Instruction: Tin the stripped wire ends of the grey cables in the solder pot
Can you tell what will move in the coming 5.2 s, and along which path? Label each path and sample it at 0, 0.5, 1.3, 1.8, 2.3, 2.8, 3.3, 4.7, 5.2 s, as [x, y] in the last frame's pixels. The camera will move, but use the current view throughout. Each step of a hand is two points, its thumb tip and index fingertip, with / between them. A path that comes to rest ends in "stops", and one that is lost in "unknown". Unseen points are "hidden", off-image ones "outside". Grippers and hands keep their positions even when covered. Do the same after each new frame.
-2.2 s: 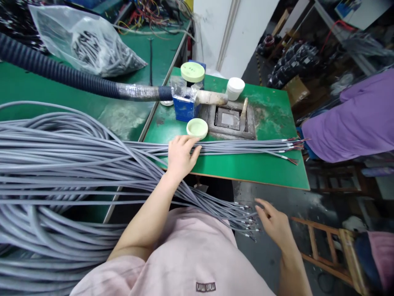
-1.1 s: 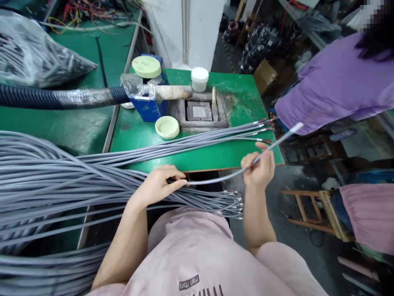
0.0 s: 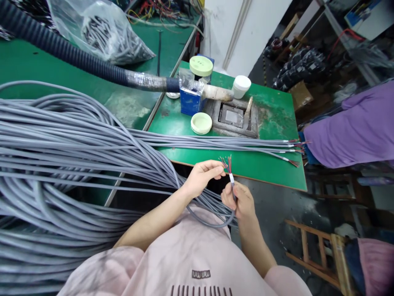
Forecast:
grey cable with stripped wire ends: [233, 184] [231, 183] [224, 187] [230, 187] [227, 183] [228, 177] [221, 172] [238, 164] [241, 160]
left hand: [226, 168]/[225, 168] [224, 174]/[224, 172] [220, 173]/[218, 175] [228, 173]/[224, 175] [228, 171]/[223, 175] [226, 170]/[223, 174] [219, 164]/[217, 166] [205, 152]/[204, 156] [205, 152]/[204, 156]
right hand: [234, 185]/[227, 194] [234, 183]/[227, 193] [227, 189]/[220, 200] [217, 186]/[227, 168] [226, 179]/[225, 179] [229, 171]/[226, 175] [224, 163]/[220, 165] [226, 110]/[229, 117] [237, 112]/[239, 116]

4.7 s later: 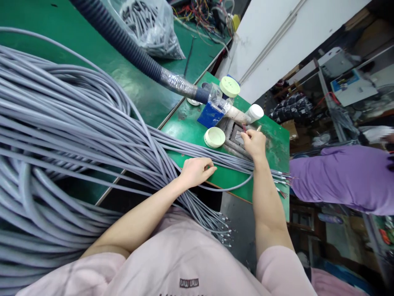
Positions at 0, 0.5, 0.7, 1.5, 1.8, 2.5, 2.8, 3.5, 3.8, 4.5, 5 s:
grey cable with stripped wire ends: [240, 185] [240, 181] [240, 181] [234, 189] [233, 188] [245, 180] [244, 179] [240, 186] [233, 178] [228, 189] [231, 198]
left hand: [215, 168]/[212, 170] [216, 168]/[212, 171] [216, 168]/[212, 171] [215, 170]/[212, 171] [215, 170]/[212, 171] [216, 170]/[212, 171] [216, 169]/[212, 171] [227, 171]/[226, 165] [231, 178]/[233, 173] [229, 179]/[229, 187] [231, 187]/[230, 188]
right hand: [241, 133]/[242, 140] [248, 136]/[247, 140] [246, 136]/[245, 140] [221, 133]/[225, 141] [217, 134]/[219, 138] [248, 135]/[250, 141] [246, 136]/[247, 141] [238, 161]/[234, 169] [231, 173]/[227, 178] [226, 192]/[220, 196] [232, 184]/[231, 184]

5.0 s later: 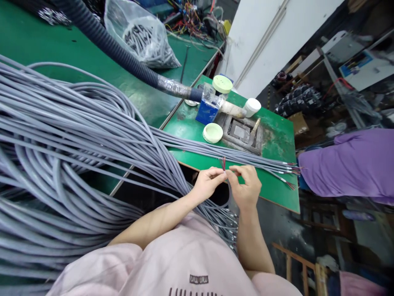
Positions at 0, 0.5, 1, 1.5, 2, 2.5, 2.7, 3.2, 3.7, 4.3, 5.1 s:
grey cable with stripped wire ends: [228, 185] [228, 192] [230, 193] [227, 195] [227, 194] [223, 191] [223, 191] [226, 194] [225, 196] [263, 187] [254, 159]
left hand: [228, 174]/[228, 177] [229, 179]/[228, 182] [233, 188]/[231, 189] [228, 186]/[227, 189] [227, 183]/[225, 188] [220, 174]/[222, 176] [220, 172]/[222, 174] [229, 183]/[227, 188] [227, 185]/[229, 187] [221, 191]/[229, 183] [218, 182]/[224, 177]
right hand: [228, 171]/[228, 171] [244, 155]/[238, 160] [227, 173]/[224, 173] [230, 175]/[223, 168] [226, 170]/[224, 176] [232, 182]/[223, 176] [221, 189]/[213, 184] [225, 169]/[225, 169] [222, 164]/[223, 169] [253, 160]/[252, 150] [229, 118]/[226, 118]

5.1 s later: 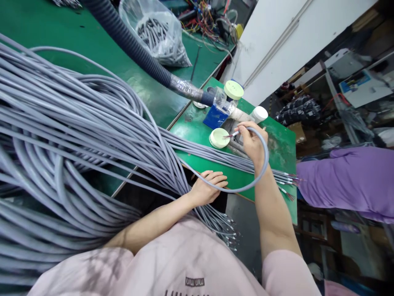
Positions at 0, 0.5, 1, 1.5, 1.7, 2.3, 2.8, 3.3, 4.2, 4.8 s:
grey cable with stripped wire ends: [263, 171] [255, 163] [273, 163] [266, 157] [264, 155] [285, 196] [240, 227] [238, 227] [239, 207] [237, 204]
left hand: [221, 189]/[228, 184] [221, 188]/[228, 184] [221, 188]/[228, 183] [220, 188]/[228, 183] [220, 188]/[228, 183] [234, 205]/[237, 209] [239, 191]/[234, 202] [240, 194]/[233, 206] [241, 195]/[233, 207] [234, 192]/[231, 191]
right hand: [241, 127]/[237, 127] [229, 123]/[226, 125] [255, 122]/[251, 124] [263, 127]/[260, 129] [261, 127]/[258, 129] [269, 164]/[264, 157] [234, 219]/[230, 214] [232, 221]/[230, 215] [237, 207]/[230, 218] [235, 204]/[229, 218]

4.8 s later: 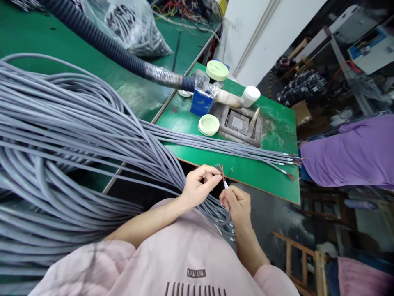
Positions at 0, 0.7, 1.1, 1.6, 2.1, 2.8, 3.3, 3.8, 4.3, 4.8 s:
left hand: [221, 176]/[219, 175] [219, 174]/[221, 172] [218, 169]/[219, 168] [218, 169]/[216, 168] [217, 168]/[214, 169] [216, 167]/[214, 170] [216, 169]/[213, 171] [215, 167]/[213, 171] [217, 166]/[217, 170] [213, 165]/[210, 167]
right hand: [225, 188]/[221, 202] [226, 185]/[221, 199] [224, 184]/[221, 198] [222, 185]/[220, 197] [220, 186]/[217, 197] [221, 184]/[217, 196] [220, 173]/[216, 180] [220, 171]/[216, 176] stops

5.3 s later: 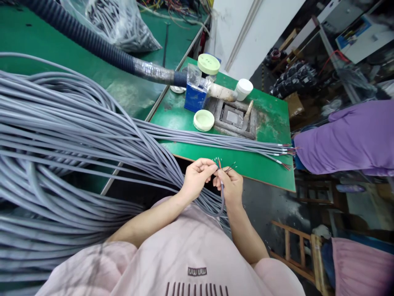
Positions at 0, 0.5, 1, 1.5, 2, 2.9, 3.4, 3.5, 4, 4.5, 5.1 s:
grey cable with stripped wire ends: [222, 192] [219, 189] [216, 181] [218, 181] [220, 177] [233, 165] [236, 160] [235, 160] [236, 158] [247, 154] [244, 154]
left hand: [217, 165]/[213, 166] [211, 163]/[208, 163] [207, 156]/[205, 158] [208, 158]/[206, 160] [210, 155]/[208, 157] [207, 151]/[206, 147] [206, 155]/[209, 150] stops
right hand: [218, 170]/[216, 175] [214, 167]/[211, 173] [209, 161]/[207, 167] [212, 161]/[210, 166] [214, 156]/[216, 162] [219, 136]/[221, 139] [213, 118]/[213, 120] [212, 118]/[212, 120] [212, 118]/[211, 120] [241, 116]/[240, 118] [239, 117]/[238, 119]

